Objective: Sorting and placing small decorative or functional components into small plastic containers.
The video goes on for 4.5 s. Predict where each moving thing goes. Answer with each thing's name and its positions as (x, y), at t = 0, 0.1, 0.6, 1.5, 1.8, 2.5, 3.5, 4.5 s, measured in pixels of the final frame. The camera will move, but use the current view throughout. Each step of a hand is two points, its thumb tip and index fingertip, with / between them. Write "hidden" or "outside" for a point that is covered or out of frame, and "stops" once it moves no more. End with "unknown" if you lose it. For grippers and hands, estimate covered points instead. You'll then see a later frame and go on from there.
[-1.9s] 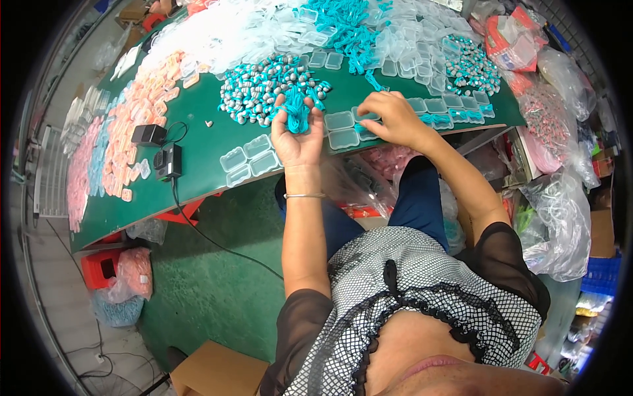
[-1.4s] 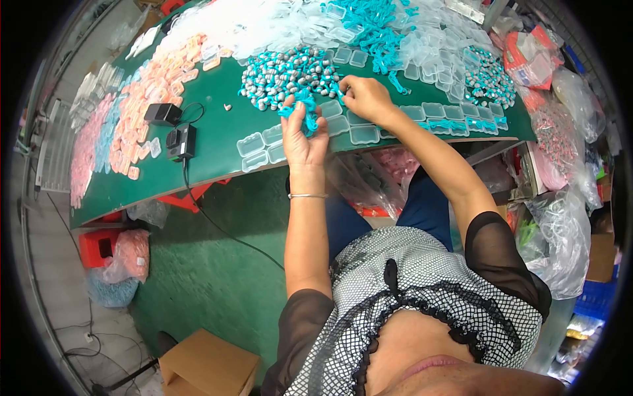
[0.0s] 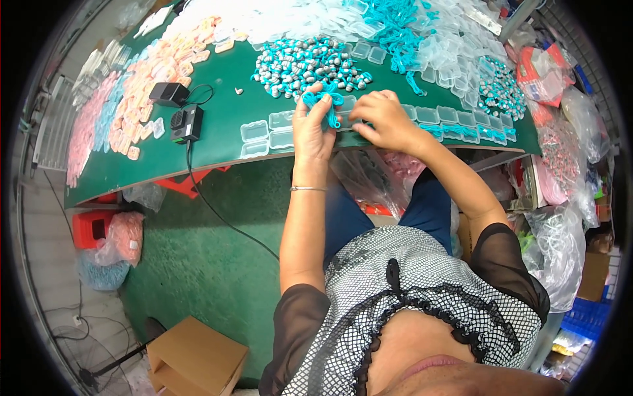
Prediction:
bunch of teal cords: (326, 103) (327, 104) (311, 103) (303, 108) (298, 111) (296, 110) (268, 116) (237, 124)
left hand: (327, 97)/(319, 85) (328, 97)/(320, 84) (312, 100)/(303, 89) (299, 101)/(294, 93) (291, 103)/(288, 92) (287, 101)/(285, 91) (253, 112)/(256, 101) (225, 125)/(227, 114)
right hand: (358, 126)/(356, 118) (357, 119)/(355, 109) (353, 99)/(350, 92) (329, 118)/(321, 109) (318, 116)/(309, 111) (312, 121)/(302, 116) (311, 121)/(308, 112) (294, 133)/(288, 126)

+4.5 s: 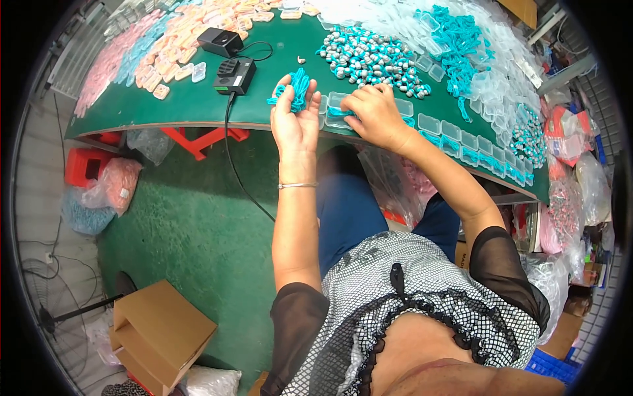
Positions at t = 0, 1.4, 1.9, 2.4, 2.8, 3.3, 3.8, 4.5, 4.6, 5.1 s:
bunch of teal cords: (296, 90) (272, 96) (271, 103) (269, 101) (266, 97) (421, 79) hidden hidden hidden hidden
folded teal cord: hidden (307, 101) (307, 120) (299, 114) (306, 113) stops
left hand: (284, 87)/(288, 77) (270, 87)/(263, 81) (281, 98)/(270, 91) (282, 96)/(267, 90) (272, 91)/(261, 84) (428, 82)/(426, 72) (452, 93)/(450, 86) (425, 126)/(427, 116) (421, 125)/(423, 117) (377, 93)/(377, 85)
right hand: (348, 118)/(346, 109) (319, 102)/(312, 94) (318, 120)/(316, 114) (311, 115)/(312, 110) (318, 113)/(316, 105) (398, 205)/(397, 200) (434, 209)/(434, 206) (508, 142)/(508, 136) (504, 146)/(503, 139) (514, 142)/(515, 136)

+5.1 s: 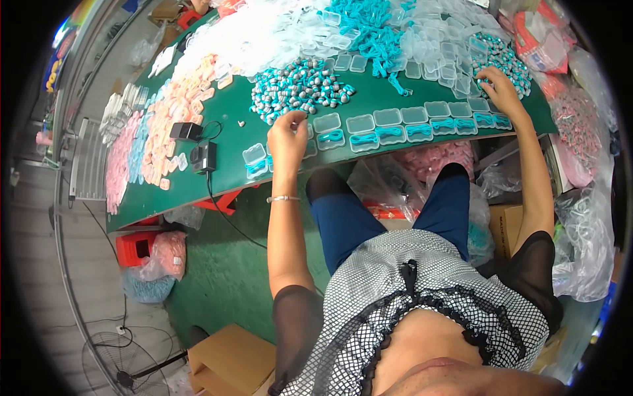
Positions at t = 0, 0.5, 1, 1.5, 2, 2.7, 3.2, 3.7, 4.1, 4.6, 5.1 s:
teal and grey earplug: (480, 80) (470, 94) (409, 109) (315, 143) (265, 165) (263, 167) (268, 165) hidden hidden hidden hidden
teal and grey earplug: hidden hidden (311, 102) (262, 143) (259, 167) (255, 169) (259, 167) hidden hidden hidden hidden
left hand: (305, 121)/(303, 113) (307, 110)/(309, 107) (308, 103)/(311, 98) (263, 148)/(260, 141) (259, 172)/(256, 166) (260, 173)/(247, 159) (259, 169)/(249, 157) (296, 121)/(297, 115) (290, 117)/(289, 116) (285, 116)/(282, 113) (279, 106)/(278, 106)
right hand: (482, 84)/(479, 76) (471, 100)/(470, 89) (416, 112)/(409, 101) (322, 145)/(317, 138) (270, 163)/(265, 161) (270, 164)/(268, 161) (275, 158)/(273, 155) (348, 117)/(349, 117) (387, 115)/(387, 114) (413, 134)/(413, 133) (488, 91)/(485, 88)

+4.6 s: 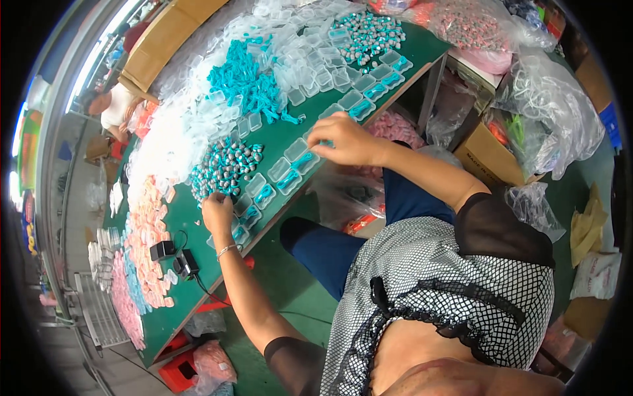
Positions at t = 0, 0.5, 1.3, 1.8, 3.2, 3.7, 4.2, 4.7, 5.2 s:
teal and grey earplug: hidden hidden (360, 63) (344, 57) (240, 234) stops
teal and grey earplug: (220, 198) (217, 199) (218, 206) (224, 236) (230, 243) stops
left hand: (226, 199)/(222, 198) (212, 195)/(212, 195) (223, 205)/(221, 202) (232, 232)/(229, 231) (238, 238)/(231, 232) (238, 238)/(230, 232) (217, 205)/(217, 203) (211, 210)/(210, 208) (219, 213)/(216, 206)
right hand: (317, 150)/(317, 150) (367, 65)/(363, 64) (371, 64)/(364, 63) (350, 56)/(347, 52) (244, 227)/(244, 227) (245, 227)/(244, 225) (262, 198)/(260, 198) (360, 59)/(357, 58) (373, 54)/(375, 52)

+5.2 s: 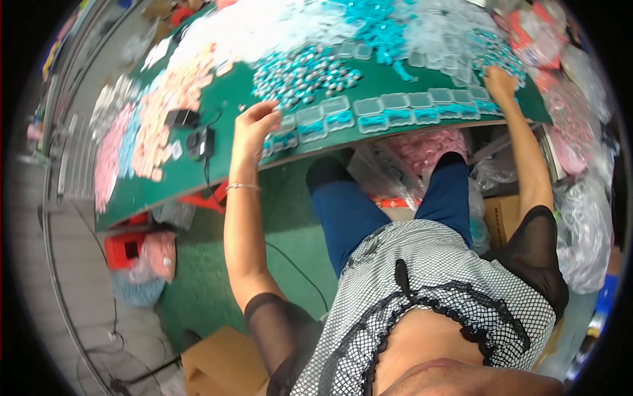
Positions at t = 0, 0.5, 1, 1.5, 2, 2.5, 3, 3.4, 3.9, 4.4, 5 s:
teal and grey earplug: (485, 72) (416, 78) (313, 130) (313, 130) (312, 131) (313, 132) (314, 133) (314, 133) hidden hidden hidden
teal and grey earplug: (279, 107) (291, 135) (302, 135) (300, 134) (301, 135) (301, 137) (302, 139) (302, 139) hidden hidden hidden
teal and grey earplug: hidden hidden hidden hidden hidden hidden hidden (304, 94) (312, 86) (321, 92) hidden
left hand: (278, 111)/(277, 103) (295, 136)/(294, 129) (300, 139)/(301, 136) (298, 135)/(298, 136) (300, 136)/(299, 139) (303, 137)/(297, 133) (301, 102)/(301, 96) (300, 100)/(299, 97) (302, 85)/(307, 79) (315, 86)/(317, 83) (469, 150)/(466, 136)
right hand: (488, 77)/(490, 77) (427, 79)/(425, 74) (319, 128)/(319, 128) (321, 126)/(321, 128) (321, 128)/(320, 128) (321, 127)/(320, 128) (346, 115)/(345, 114) (354, 117)/(354, 117) (404, 109)/(404, 106) (484, 82)/(478, 79) (477, 79)/(475, 79)

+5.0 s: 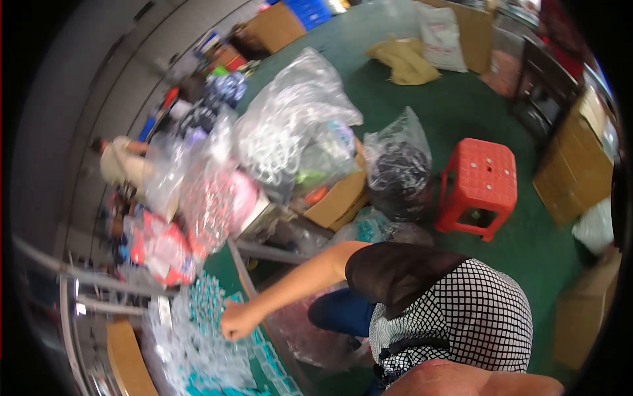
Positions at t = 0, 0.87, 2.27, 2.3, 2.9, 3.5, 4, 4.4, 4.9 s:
teal and grey earplug: (232, 339) (274, 320) (306, 384) (307, 389) outside outside outside outside hidden
left hand: (296, 362)/(286, 357) (251, 368)/(245, 366) outside outside outside outside outside outside outside
right hand: (236, 340)/(237, 340) (280, 320)/(274, 318) (307, 389)/(302, 391) (308, 393)/(303, 395) outside outside outside (234, 325)/(233, 327) (233, 314)/(232, 316)

